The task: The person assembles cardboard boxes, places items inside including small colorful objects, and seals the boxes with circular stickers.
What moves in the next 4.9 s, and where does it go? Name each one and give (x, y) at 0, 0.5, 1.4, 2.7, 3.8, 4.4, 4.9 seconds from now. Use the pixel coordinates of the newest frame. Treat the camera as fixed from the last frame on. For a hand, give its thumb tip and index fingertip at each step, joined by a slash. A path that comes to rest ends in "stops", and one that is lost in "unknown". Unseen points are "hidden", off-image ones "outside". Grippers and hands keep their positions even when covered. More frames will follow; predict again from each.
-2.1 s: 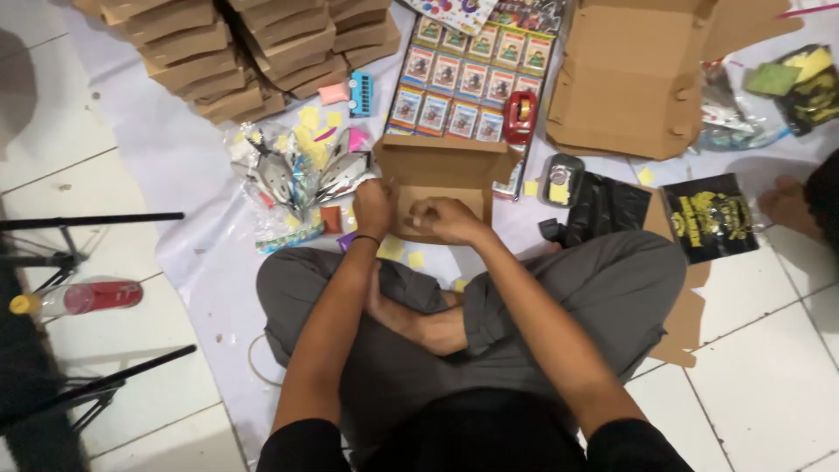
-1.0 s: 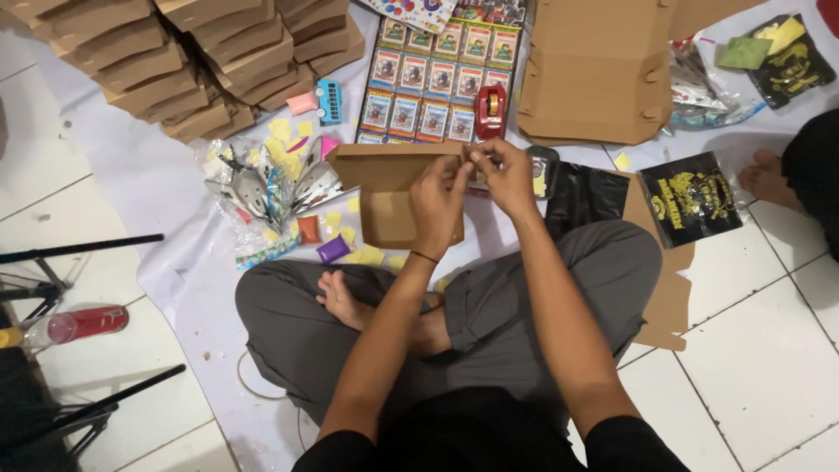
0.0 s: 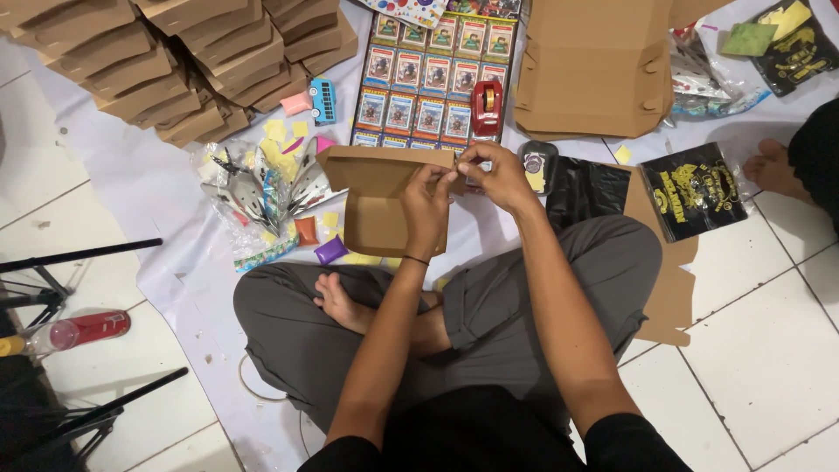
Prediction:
small brown cardboard box: (389, 199) (389, 200) (390, 203) (394, 189) (392, 183) (385, 172) (390, 187)
left hand: (452, 173)/(452, 176) (442, 168)/(448, 164) (445, 173)/(447, 168) (440, 173)/(430, 162) (439, 162)/(441, 159) (440, 161)/(434, 159) (445, 157)/(442, 171)

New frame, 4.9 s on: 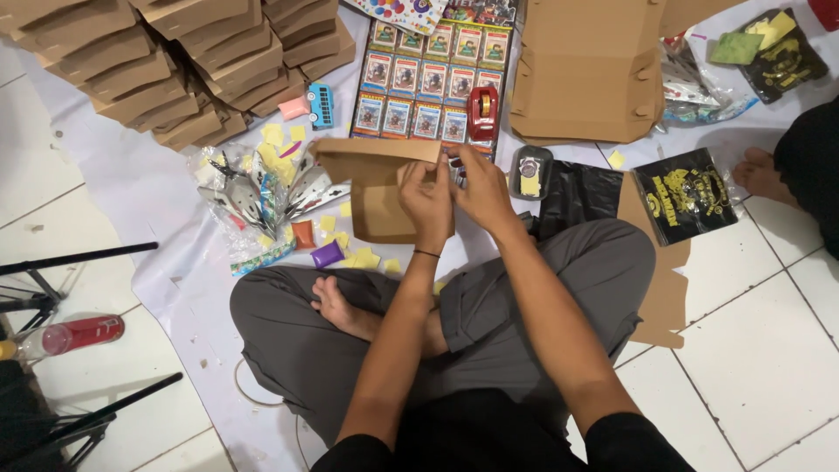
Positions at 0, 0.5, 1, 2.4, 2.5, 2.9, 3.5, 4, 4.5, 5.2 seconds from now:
small brown cardboard box: (389, 189) (413, 187) (417, 191) (423, 187) (422, 186) (421, 191) stops
left hand: (444, 159)/(441, 173) (355, 185)/(318, 157) (346, 172)/(349, 165) (364, 174)/(366, 170) (359, 173)/(366, 169) (363, 176)/(365, 169) stops
right hand: (449, 179)/(450, 155) (473, 164)/(473, 139) (375, 190)/(385, 179) (390, 175)/(392, 178) (389, 174)/(391, 177) (380, 179)/(382, 181) (381, 181)/(383, 180) (378, 184)/(377, 183) (378, 177)/(373, 175) (376, 179)/(375, 175)

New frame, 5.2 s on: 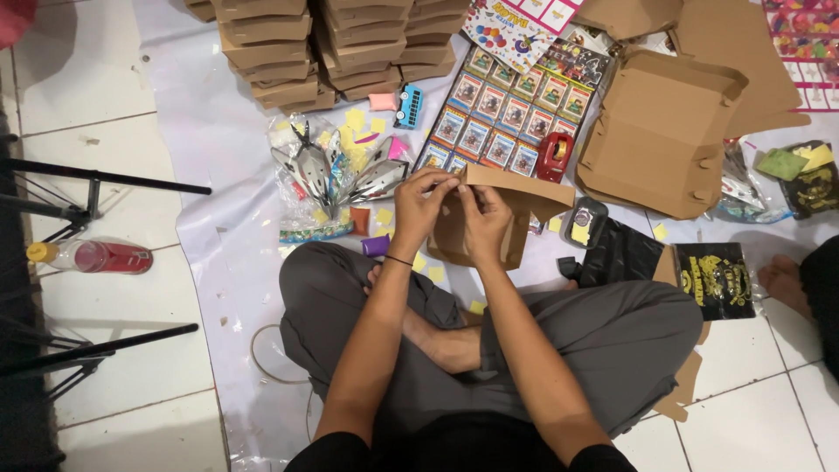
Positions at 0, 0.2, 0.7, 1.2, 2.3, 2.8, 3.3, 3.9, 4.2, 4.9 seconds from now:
small brown cardboard box: (501, 214) (503, 215) (509, 213) (508, 210) (490, 225) (500, 215) (512, 211) (525, 176) stops
left hand: (457, 181)/(457, 179) (456, 182)/(455, 178) (461, 189)/(461, 182) (456, 185)/(455, 190) (436, 187)/(438, 170) (427, 185)/(430, 168) (437, 192)/(428, 169) (453, 145)/(449, 130) (451, 166)/(436, 159) (341, 211)/(337, 210)
right hand: (462, 187)/(462, 183) (464, 186)/(465, 180) (468, 186)/(466, 178) (463, 184)/(466, 171) (453, 203)/(452, 195) (646, 222)/(645, 219) (637, 239)/(634, 247) (621, 242)/(621, 246) (659, 247)/(664, 252) (674, 295)/(679, 303)

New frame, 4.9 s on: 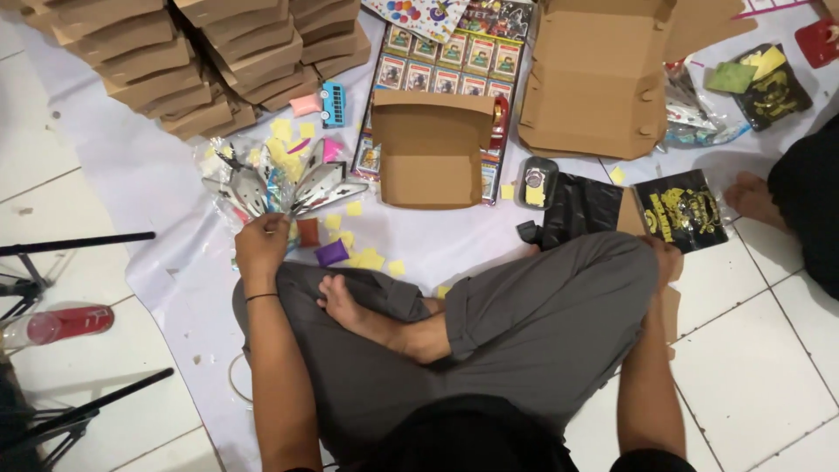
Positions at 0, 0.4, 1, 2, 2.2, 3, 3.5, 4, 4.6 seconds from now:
black plastic bag: (581, 210) (581, 205) (660, 195) (437, 221) (423, 212) (439, 234) (437, 232) (450, 252) (446, 230)
left hand: (283, 221)/(282, 220) (280, 220)/(278, 218) (285, 218)/(278, 206) (444, 215)/(438, 219) (440, 217)/(429, 204) (437, 222)/(437, 218) (426, 219)/(431, 205) (441, 224)/(440, 220) (443, 226)/(441, 225)
right hand: (647, 228)/(655, 234) (630, 233)/(638, 236) (702, 180)/(705, 176) (468, 201)/(478, 185) (444, 229)/(448, 210) (450, 219)/(446, 228) (441, 231)/(443, 227) (460, 210)/(466, 217) (453, 224)/(455, 227)

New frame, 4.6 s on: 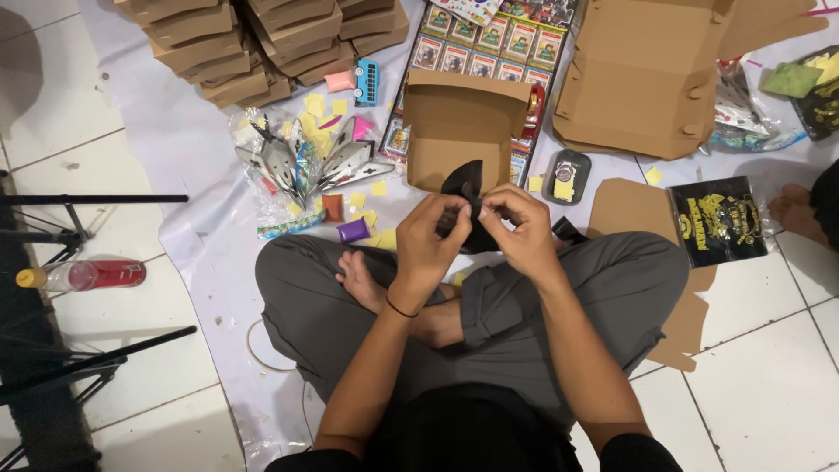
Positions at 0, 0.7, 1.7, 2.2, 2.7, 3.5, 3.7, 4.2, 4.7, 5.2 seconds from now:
black plastic bag: (469, 207) (468, 209) (456, 227) (461, 231) (463, 232) (453, 238) (452, 238) (450, 241) (461, 213) (469, 198)
left hand: (467, 208)/(465, 206) (460, 207)/(459, 181) (467, 182)/(466, 160) (457, 198)/(444, 150) (442, 175)/(437, 157) (452, 176)/(447, 159) (453, 178)/(450, 161) (456, 182)/(453, 166) (487, 209)/(472, 191) (454, 179)/(463, 168)
right hand: (478, 207)/(479, 210) (483, 222)/(484, 230) (463, 234)/(469, 206) (483, 205)/(481, 213) (469, 211)/(478, 226) (460, 212)/(465, 204) (460, 211)/(461, 206) (459, 209)/(459, 208) (486, 193)/(491, 188) (505, 187)/(512, 180)

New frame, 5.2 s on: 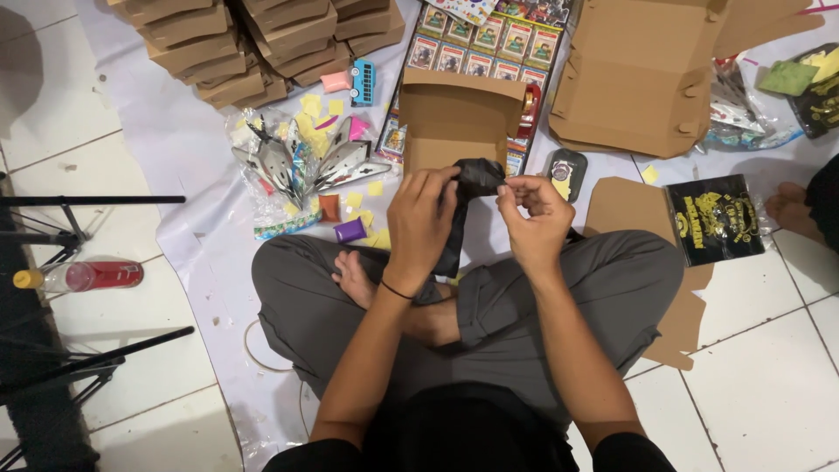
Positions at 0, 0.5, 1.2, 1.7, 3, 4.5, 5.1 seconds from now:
black plastic bag: (467, 199) (443, 161) (461, 173) (473, 188) (475, 213) (464, 224) (449, 233)
small purple packet: (349, 229) (349, 229) (349, 229) (349, 229) (349, 229) (329, 226) hidden
left hand: (452, 181)/(460, 170) (454, 190)/(453, 165) (477, 206)/(458, 165) (454, 199)/(439, 162) (453, 231)/(448, 215) (325, 207)/(312, 205) (346, 206)/(335, 205)
right hand: (503, 189)/(509, 181) (467, 203)/(477, 211) (488, 192)/(487, 196) (484, 189)/(489, 185) (517, 203)/(512, 176) (511, 214)/(499, 197) (480, 224)/(475, 187)

